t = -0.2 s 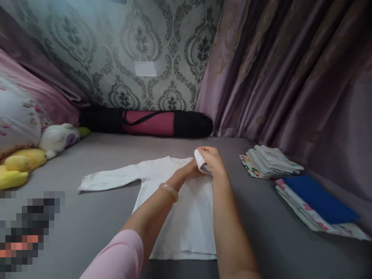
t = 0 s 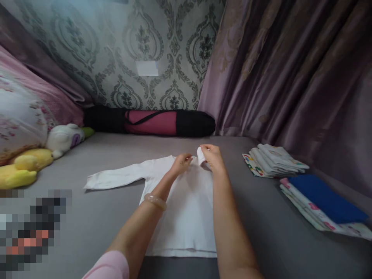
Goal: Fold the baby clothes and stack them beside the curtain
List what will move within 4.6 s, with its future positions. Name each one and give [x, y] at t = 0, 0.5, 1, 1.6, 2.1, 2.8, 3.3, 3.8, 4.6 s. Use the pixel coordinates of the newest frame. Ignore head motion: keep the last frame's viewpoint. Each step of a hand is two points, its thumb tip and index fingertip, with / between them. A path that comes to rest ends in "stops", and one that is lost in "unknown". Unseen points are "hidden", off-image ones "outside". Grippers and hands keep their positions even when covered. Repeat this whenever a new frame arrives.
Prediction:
left hand: [192, 160]/[194, 159] [174, 157]/[173, 164] [171, 162]/[169, 167] [173, 166]/[176, 160] [176, 170]/[181, 165] [174, 168]/[174, 162] [162, 161]/[163, 157] [99, 170]/[96, 171] [94, 166]/[93, 168]
right hand: [201, 147]/[198, 147] [178, 158]/[175, 158] [183, 166]/[185, 157] [177, 169]/[184, 161] [193, 168]/[203, 163] [199, 163]/[207, 157] [177, 169]/[180, 160] [165, 173]/[168, 164] [148, 166]/[150, 160]

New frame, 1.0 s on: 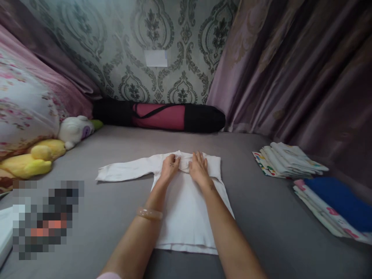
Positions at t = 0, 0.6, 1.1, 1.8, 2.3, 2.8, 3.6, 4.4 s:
left hand: [179, 158]/[178, 163] [181, 162]/[185, 156] [185, 166]/[189, 161] [183, 164]/[182, 157] [171, 157]/[172, 152] [109, 162]/[106, 164] [105, 159]/[103, 161] [108, 136]/[102, 140]
right hand: [192, 162]/[194, 153] [185, 165]/[192, 157] [201, 165]/[211, 160] [207, 160]/[216, 154] [186, 165]/[189, 156] [173, 169]/[176, 159] [156, 160]/[158, 155] [149, 161]/[156, 154]

